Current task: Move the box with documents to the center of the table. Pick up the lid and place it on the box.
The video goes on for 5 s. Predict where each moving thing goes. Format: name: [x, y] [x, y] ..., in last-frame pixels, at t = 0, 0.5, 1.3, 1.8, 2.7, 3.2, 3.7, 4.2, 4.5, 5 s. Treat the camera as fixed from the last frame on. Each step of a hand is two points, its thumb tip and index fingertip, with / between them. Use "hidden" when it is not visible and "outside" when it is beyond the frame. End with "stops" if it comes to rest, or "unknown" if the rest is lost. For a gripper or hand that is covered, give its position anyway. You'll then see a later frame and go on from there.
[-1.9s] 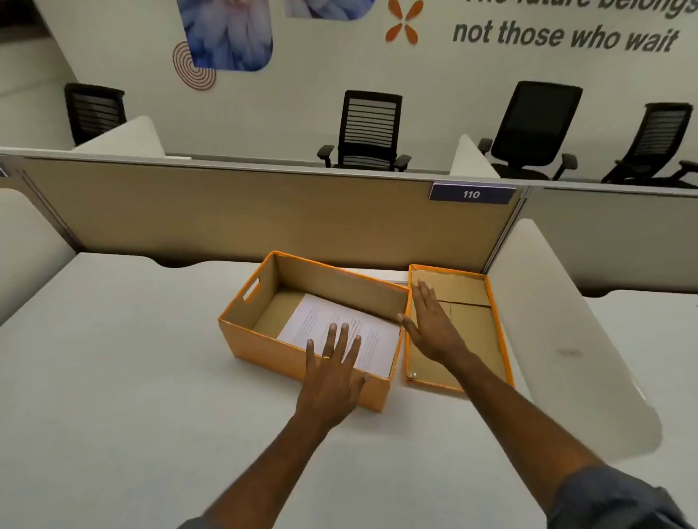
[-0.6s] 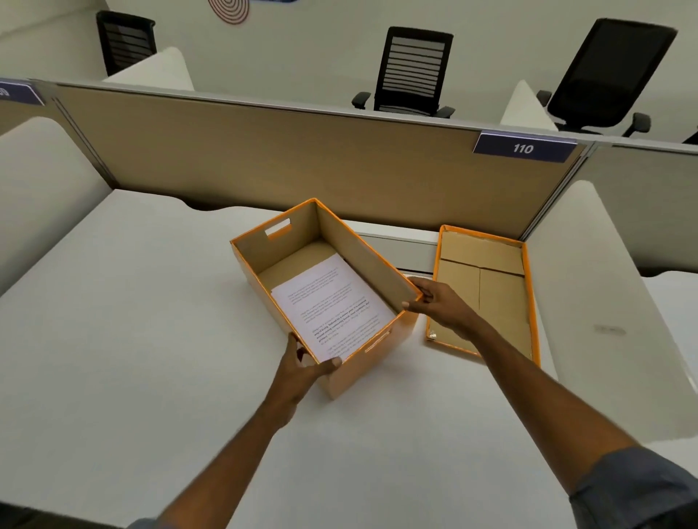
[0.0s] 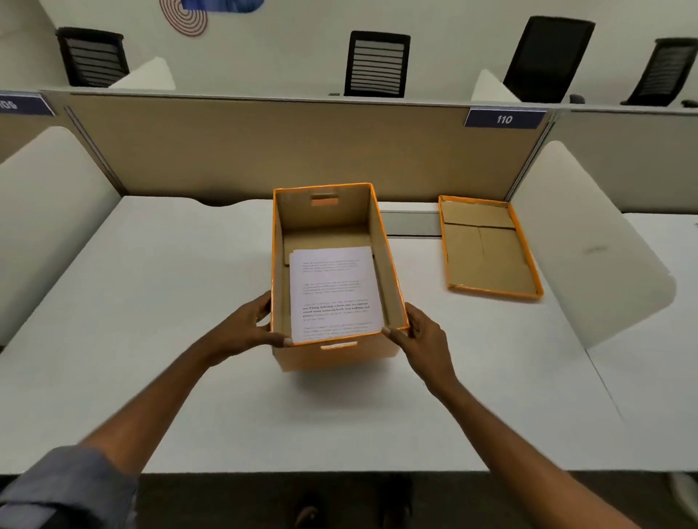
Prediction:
orange cardboard box with documents: [335, 278] [317, 309] [310, 305] stops
orange box lid: [486, 247] [486, 247] [486, 247] [486, 247] [485, 244] [473, 254] [460, 236] [429, 225] [390, 223] [415, 201]
left hand: [292, 342]/[290, 291] [267, 367]/[266, 317] [378, 299]/[347, 244] [489, 281]/[451, 241] [470, 287]/[449, 272] [457, 304]/[445, 284] [430, 299]/[419, 267] [381, 297]/[407, 252] [356, 300]/[402, 273] [393, 302]/[406, 251]
right hand: [383, 331]/[387, 309] [354, 362]/[364, 344] [458, 313]/[481, 298] [524, 285]/[540, 274] [520, 291]/[529, 270] [525, 304]/[531, 273] [516, 299]/[523, 268] [479, 304]/[500, 280] [460, 301]/[475, 275] [364, 317]/[348, 313]

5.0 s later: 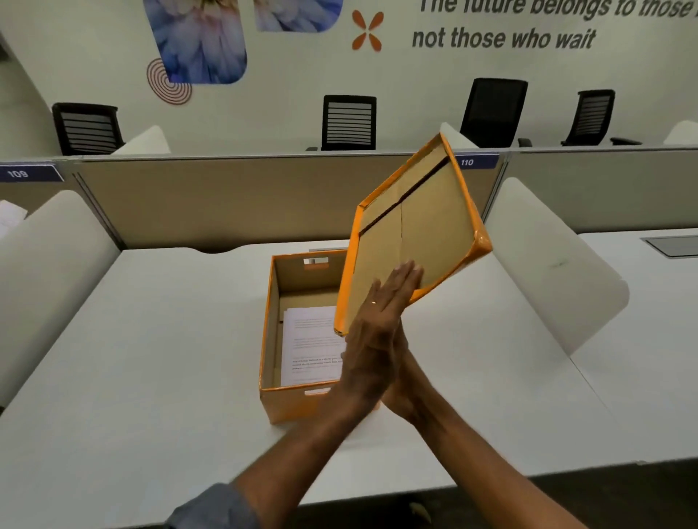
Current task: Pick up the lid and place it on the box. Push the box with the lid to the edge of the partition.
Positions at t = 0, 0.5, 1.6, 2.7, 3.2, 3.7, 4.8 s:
orange cardboard box with documents: [309, 336] [309, 336] [309, 336] [309, 336] [309, 336] [309, 336] [323, 350]
orange box lid: [406, 231] [372, 240] [316, 313] [319, 317] [319, 332] [320, 335] [319, 322]
left hand: [402, 313]/[409, 268] [361, 286]/[288, 251] [270, 371]/[253, 356] [302, 294]/[286, 278] [311, 259]/[297, 248] [314, 262]/[297, 249] [281, 368]/[271, 357]
right hand: [377, 330]/[361, 329] [391, 319]/[399, 301] [361, 355]/[373, 327] [343, 287]/[356, 264] [331, 261]/[348, 243] [333, 266]/[351, 247] [369, 363]/[372, 359]

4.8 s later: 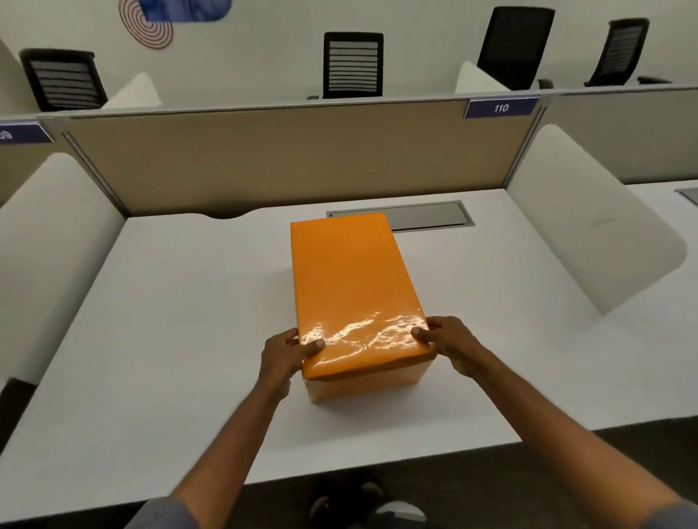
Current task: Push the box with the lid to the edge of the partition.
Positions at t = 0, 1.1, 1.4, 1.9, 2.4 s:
orange cardboard box with documents: [358, 319] [193, 248] [145, 248] [135, 257] [136, 252]
orange box lid: [353, 291] [174, 213] [118, 211] [103, 221] [107, 218]
left hand: [323, 341]/[310, 330] [120, 265]/[103, 257] [57, 258]/[40, 246] [48, 271]/[54, 256] [84, 249]/[75, 239]
right hand: [412, 333]/[413, 328] [240, 255]/[248, 250] [174, 253]/[175, 252] [145, 255]/[145, 255] [109, 289]/[122, 251]

